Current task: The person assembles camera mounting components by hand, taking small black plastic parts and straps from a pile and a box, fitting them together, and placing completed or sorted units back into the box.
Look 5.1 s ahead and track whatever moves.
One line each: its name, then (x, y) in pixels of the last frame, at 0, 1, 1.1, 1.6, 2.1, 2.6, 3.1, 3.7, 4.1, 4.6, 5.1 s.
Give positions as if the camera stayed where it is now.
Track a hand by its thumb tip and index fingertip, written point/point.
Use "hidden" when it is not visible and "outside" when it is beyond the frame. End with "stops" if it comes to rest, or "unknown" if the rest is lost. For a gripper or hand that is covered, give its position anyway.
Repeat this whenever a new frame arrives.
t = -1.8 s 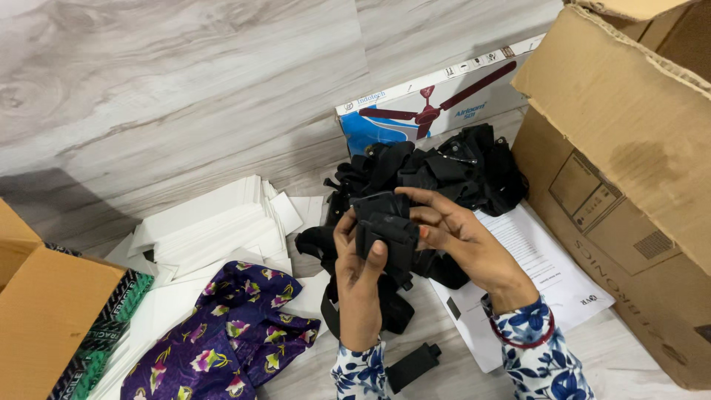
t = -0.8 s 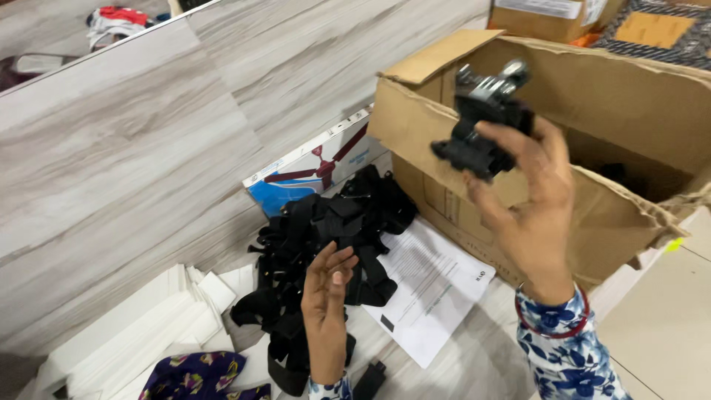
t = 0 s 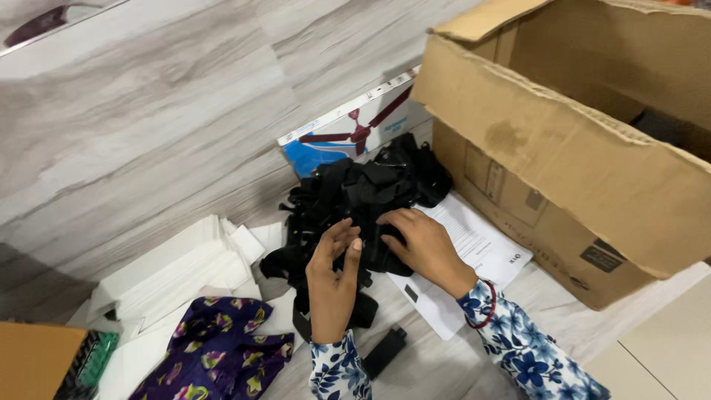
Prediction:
black head strap mount with thumbscrew: (378, 239) (328, 222) (327, 221) (322, 224) (316, 226) (322, 226) (350, 216) (345, 246) (337, 228) (340, 231) (329, 226)
left hand: (359, 240)/(350, 221) (336, 243)/(303, 215) (337, 245)/(306, 222) (315, 254)/(294, 219) (310, 244)/(292, 228) (312, 241)/(294, 221) (331, 248)/(329, 209) (317, 234)/(311, 225) (302, 234)/(292, 224) (330, 235)/(328, 236) (325, 235)/(326, 231)
right hand: (382, 242)/(378, 223) (358, 223)/(341, 222) (355, 221)/(338, 217) (341, 236)/(334, 226) (343, 223)/(336, 190) (335, 259)/(322, 207) (356, 228)/(342, 198) (349, 221)/(331, 214) (348, 227)/(340, 212) (345, 232)/(334, 204) (329, 229)/(324, 194)

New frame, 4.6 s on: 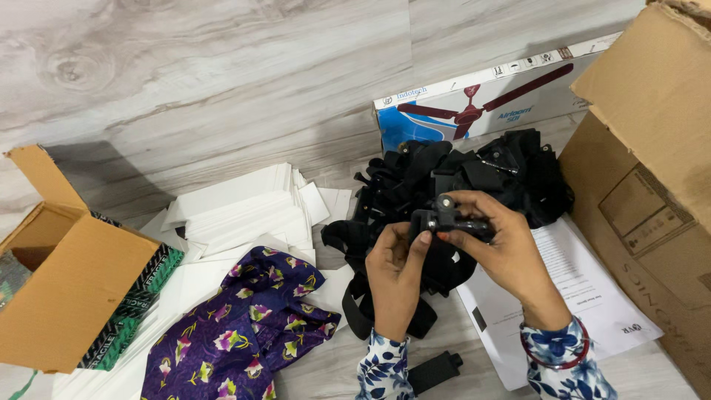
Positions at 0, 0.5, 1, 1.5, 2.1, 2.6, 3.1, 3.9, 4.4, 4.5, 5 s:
black head strap mount with thumbscrew: (441, 233) (431, 226) (436, 224) (428, 218) (427, 222) (425, 229) (438, 218) (426, 225) (448, 225) (458, 218) (438, 221)
left hand: (428, 235)/(422, 233) (422, 234)/(423, 228) (428, 239)/(421, 233) (422, 220)/(412, 217) (417, 224)/(410, 217) (414, 232)/(409, 229) (425, 222)/(418, 218) (415, 228)/(412, 222) (419, 231)/(409, 218) (421, 230)/(421, 224) (433, 241)/(419, 213)
right hand: (447, 237)/(443, 198) (431, 230)/(439, 186) (446, 251)/(445, 201) (480, 284)/(447, 252) (486, 242)/(477, 216) (473, 268)/(472, 218) (483, 266)/(451, 243) (444, 237)/(444, 197) (457, 226)/(452, 208) (463, 217)/(463, 198) (444, 245)/(445, 220)

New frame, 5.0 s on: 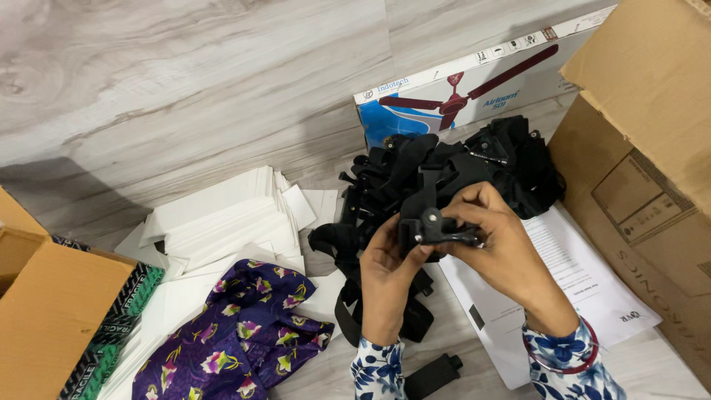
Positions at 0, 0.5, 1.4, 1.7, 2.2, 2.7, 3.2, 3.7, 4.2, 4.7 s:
black head strap mount with thumbscrew: (431, 222) (428, 233) (433, 238) (640, 258) hidden hidden hidden hidden hidden hidden
black head strap with phone holder: hidden hidden hidden hidden hidden (458, 283) (400, 249) (401, 257) (400, 278) (393, 278)
left hand: (428, 245)/(411, 215) (418, 257)/(408, 227) (428, 259)/(410, 230) (484, 281)/(468, 227) (537, 317)/(531, 285) (387, 286)/(380, 265) (349, 290)/(342, 264) (405, 295)/(354, 247) (370, 281)/(354, 255) (403, 302)/(360, 252)
right hand: (439, 249)/(439, 222) (440, 266)/(440, 178) (442, 278)/(440, 226) (647, 304)/(692, 246) unknown

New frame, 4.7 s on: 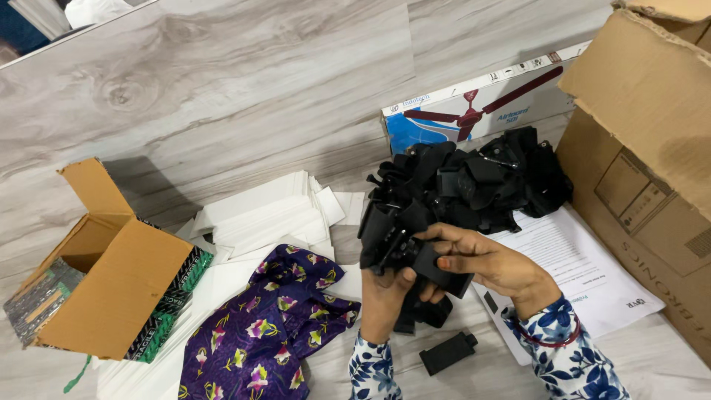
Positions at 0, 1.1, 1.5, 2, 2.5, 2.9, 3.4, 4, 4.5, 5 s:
black head strap with phone holder: (409, 247) (427, 256) (495, 253) hidden outside outside hidden hidden hidden hidden
black head strap with bare mount plate: (422, 309) (422, 309) (422, 309) (422, 309) (422, 309) (422, 309) (427, 305) (431, 240) (435, 266) (415, 255)
left hand: (416, 267)/(382, 231) (423, 290)/(424, 276) (492, 289)/(493, 236) (613, 328)/(594, 273) (637, 327)/(643, 299) (642, 315)/(645, 290) (425, 278)/(421, 258) (403, 254)/(393, 228) (423, 272)/(421, 238) (401, 250)/(395, 215)
right hand: (441, 260)/(414, 241) (444, 232)/(426, 208) (485, 286)/(509, 209) unknown

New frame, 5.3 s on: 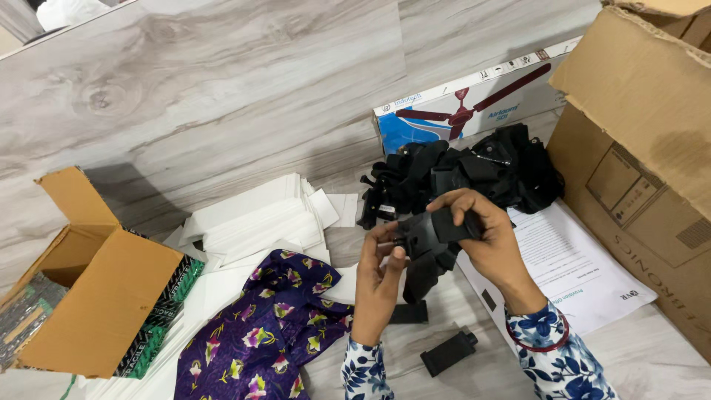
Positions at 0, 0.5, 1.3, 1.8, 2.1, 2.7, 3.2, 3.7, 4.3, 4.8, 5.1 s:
black head strap with bare mount plate: (428, 241) (409, 234) (421, 235) (401, 258) (408, 276) (425, 263) (391, 241) (415, 259) (415, 250) (430, 257) (533, 246)
left hand: (411, 253)/(395, 223) (397, 248)/(365, 215) (413, 247)/(404, 224) (369, 242)/(377, 234) (371, 253)/(383, 241) (406, 263)/(415, 250) (385, 248)/(381, 237) (392, 258)/(375, 225) (414, 254)/(390, 219) (427, 257)/(408, 230) (479, 281)/(464, 241)
right hand: (448, 237)/(458, 224) (433, 262)/(430, 220) (417, 237)/(430, 224) (445, 229)/(435, 188) (424, 299)/(397, 244) (443, 242)/(437, 219) (433, 243)/(422, 198) (447, 243)/(422, 227) (423, 270)/(411, 211) (446, 263)/(432, 223) (551, 258)/(547, 223)

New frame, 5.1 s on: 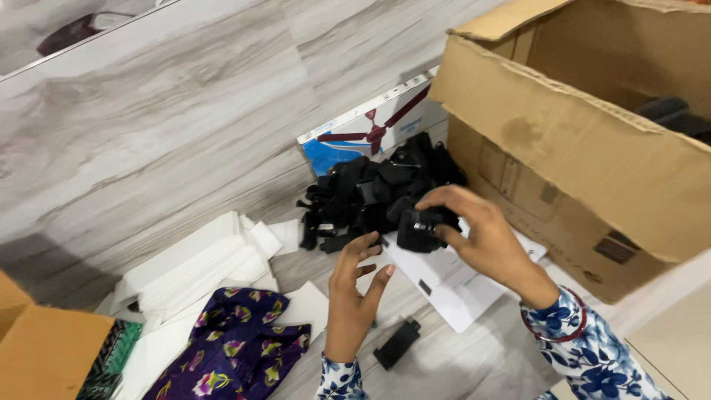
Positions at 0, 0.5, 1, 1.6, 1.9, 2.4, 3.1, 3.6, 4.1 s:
black head strap with bare mount plate: (425, 228) outside (670, 133) hidden hidden hidden hidden hidden hidden
black plastic phone clamp: (397, 343) (397, 343) (397, 343) (397, 343) (397, 343) (389, 311) (381, 266) (386, 272) (389, 269)
black plastic phone clamp: (351, 322) (351, 322) (351, 322) (351, 322) (351, 322) (349, 301) stops
left hand: (391, 265)/(373, 236) (621, 215)/(618, 181) (649, 143)/(628, 125) (598, 182)/(588, 123) (427, 263)/(421, 240) (401, 328)/(387, 304) (383, 274)/(382, 264) (376, 272)/(383, 273) (376, 271)/(379, 259)
right hand: (437, 233)/(425, 207) outside (671, 113)/(655, 92) (636, 107)/(624, 78) (466, 261)/(441, 247) (370, 266)/(360, 263) (389, 256)/(379, 243) (393, 254)/(394, 255) (395, 265)/(386, 251)

